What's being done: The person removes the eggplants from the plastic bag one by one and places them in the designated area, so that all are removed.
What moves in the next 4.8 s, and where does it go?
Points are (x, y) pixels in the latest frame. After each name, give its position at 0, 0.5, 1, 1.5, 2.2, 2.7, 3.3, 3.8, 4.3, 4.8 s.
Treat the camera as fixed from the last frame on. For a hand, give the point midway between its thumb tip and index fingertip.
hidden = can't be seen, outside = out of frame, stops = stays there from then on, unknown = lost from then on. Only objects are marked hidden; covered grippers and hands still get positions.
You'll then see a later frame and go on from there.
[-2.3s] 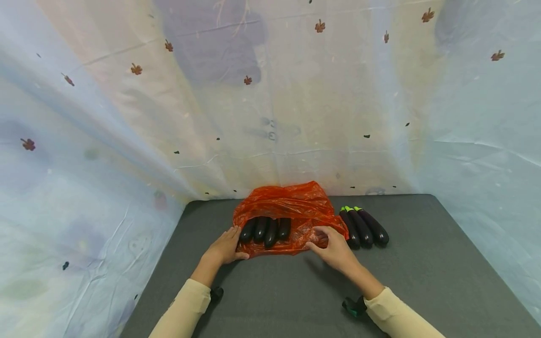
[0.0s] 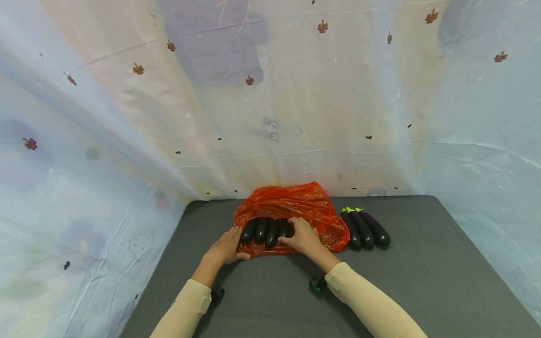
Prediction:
slender purple eggplant with pale stem: (286, 228) (288, 229) (292, 229) (298, 230) (310, 233) (321, 233) (334, 229) (351, 221) (366, 218) (381, 214)
right hand: (280, 232) (284, 234) (294, 235) (303, 234) (321, 234) (333, 237) (352, 234) (368, 228) (382, 225) (397, 222)

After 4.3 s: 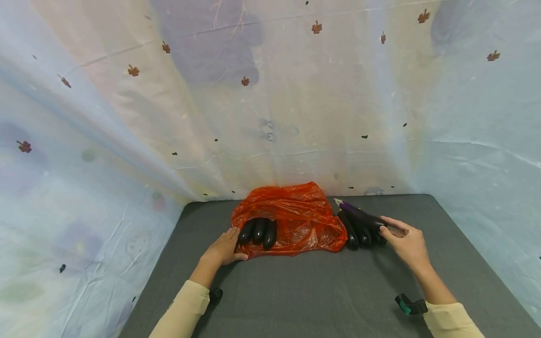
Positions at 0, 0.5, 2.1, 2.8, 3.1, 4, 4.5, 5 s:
slender purple eggplant with pale stem: (363, 217) (377, 213) (381, 223) stops
right hand: (379, 224) (394, 221) (394, 238) (392, 239) (391, 235) (361, 231) (340, 234) (320, 235)

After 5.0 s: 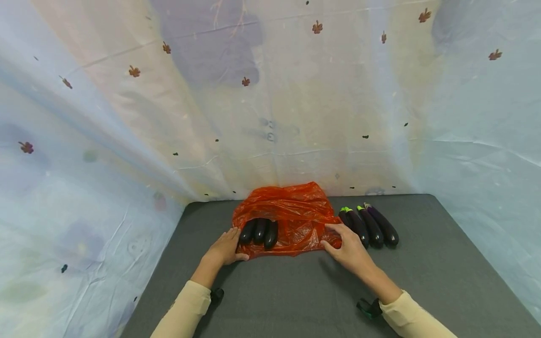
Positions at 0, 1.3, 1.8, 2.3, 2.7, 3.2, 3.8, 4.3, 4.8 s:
dark purple eggplant with pale stem: (271, 234) (271, 234) (271, 234) (272, 234) (271, 234) (272, 235) (277, 234) (280, 232) (286, 232)
right hand: (320, 235) (278, 240) (270, 239) (265, 239) (263, 238) (266, 238) (273, 238) (281, 237) (291, 238)

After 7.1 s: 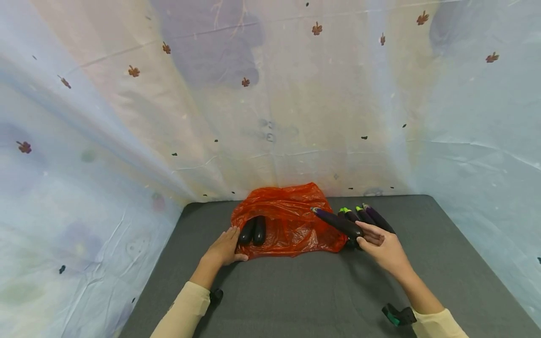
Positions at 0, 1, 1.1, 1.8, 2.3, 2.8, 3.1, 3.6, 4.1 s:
dark purple eggplant with pale stem: (340, 224) (373, 217) (376, 217) (392, 217) (397, 219) (394, 222) stops
right hand: (354, 231) (387, 226) (390, 226) (404, 225) (408, 227) (405, 233) stops

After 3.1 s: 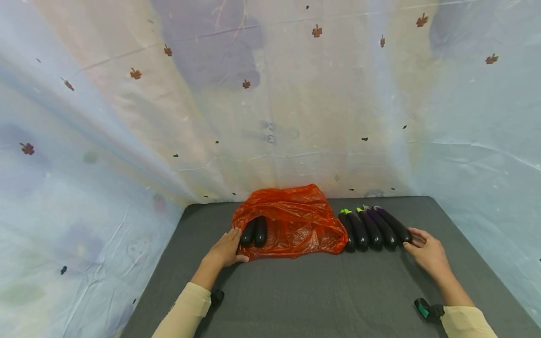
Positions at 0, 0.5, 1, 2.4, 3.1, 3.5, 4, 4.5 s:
right hand: (405, 238) (405, 239) (405, 235) (356, 231) (322, 236) (307, 237) (289, 239) (273, 240)

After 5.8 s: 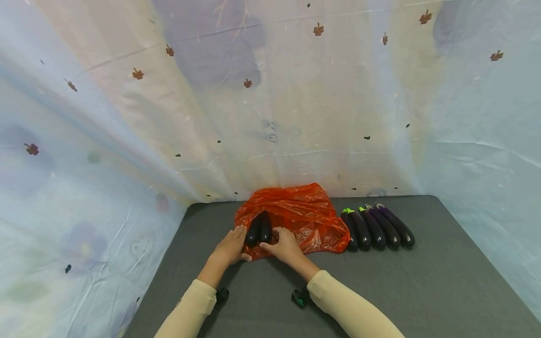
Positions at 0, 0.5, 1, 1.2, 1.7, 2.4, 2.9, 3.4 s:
dark eggplant with green stem: (265, 229) (265, 229) (266, 229) (266, 230) (268, 231) (274, 231) (279, 232) (291, 233)
right hand: (262, 239) (261, 238) (263, 238) (263, 239) (265, 239) (275, 239) (283, 240) (298, 241)

